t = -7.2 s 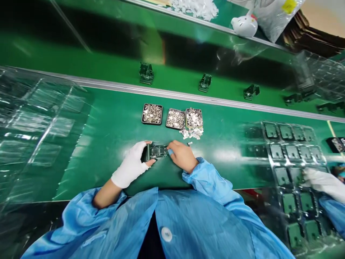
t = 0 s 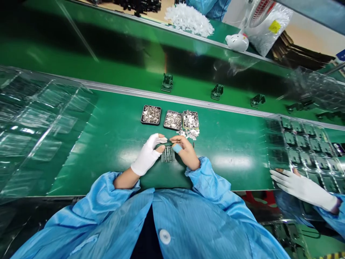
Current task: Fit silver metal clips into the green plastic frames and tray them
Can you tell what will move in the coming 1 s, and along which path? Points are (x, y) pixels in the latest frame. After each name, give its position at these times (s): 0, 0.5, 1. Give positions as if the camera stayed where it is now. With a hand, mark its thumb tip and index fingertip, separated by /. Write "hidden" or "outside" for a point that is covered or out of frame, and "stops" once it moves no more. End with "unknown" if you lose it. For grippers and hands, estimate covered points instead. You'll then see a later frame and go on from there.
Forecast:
green plastic frame: (168, 153) (167, 152) (154, 147)
left hand: (163, 145)/(162, 137) (156, 156)/(154, 145) (152, 146)/(149, 133)
right hand: (175, 144)/(173, 140) (168, 162)/(169, 142) (175, 151)/(172, 142)

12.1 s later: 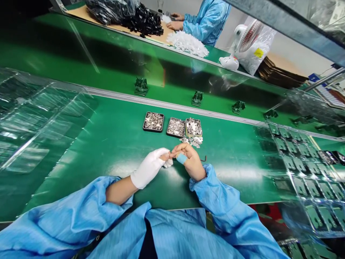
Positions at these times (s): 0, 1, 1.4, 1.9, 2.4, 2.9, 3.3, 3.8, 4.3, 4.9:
left hand: (171, 153)/(171, 163) (173, 158)/(170, 166) (173, 158)/(172, 167) (176, 159)/(172, 167) (173, 157)/(171, 163) (174, 158)/(170, 165) (174, 158)/(168, 165) (172, 163)/(165, 171) (175, 159)/(171, 168) (175, 159)/(171, 167)
right hand: (174, 154)/(177, 151) (180, 152)/(178, 153) (181, 151)/(180, 154) (180, 153)/(181, 155) (184, 148)/(180, 153) (180, 149)/(178, 155) (175, 150)/(176, 156) (173, 156)/(173, 158) (181, 148)/(178, 153) (184, 149)/(180, 154)

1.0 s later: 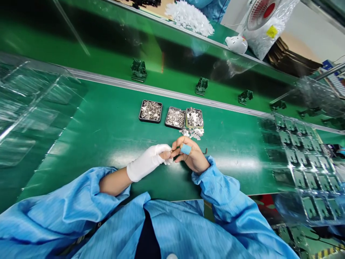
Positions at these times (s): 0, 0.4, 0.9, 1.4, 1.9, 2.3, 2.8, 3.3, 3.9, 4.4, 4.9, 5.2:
right hand: (180, 146)/(178, 146) (181, 145)/(180, 147) (180, 147)/(180, 148) (184, 141)/(180, 146) (180, 142)/(177, 148) (175, 142)/(175, 149) (172, 148)/(172, 151) (181, 141)/(178, 146) (184, 142)/(180, 147) (182, 146)/(181, 149) (181, 148)/(181, 150) (179, 151)/(180, 153)

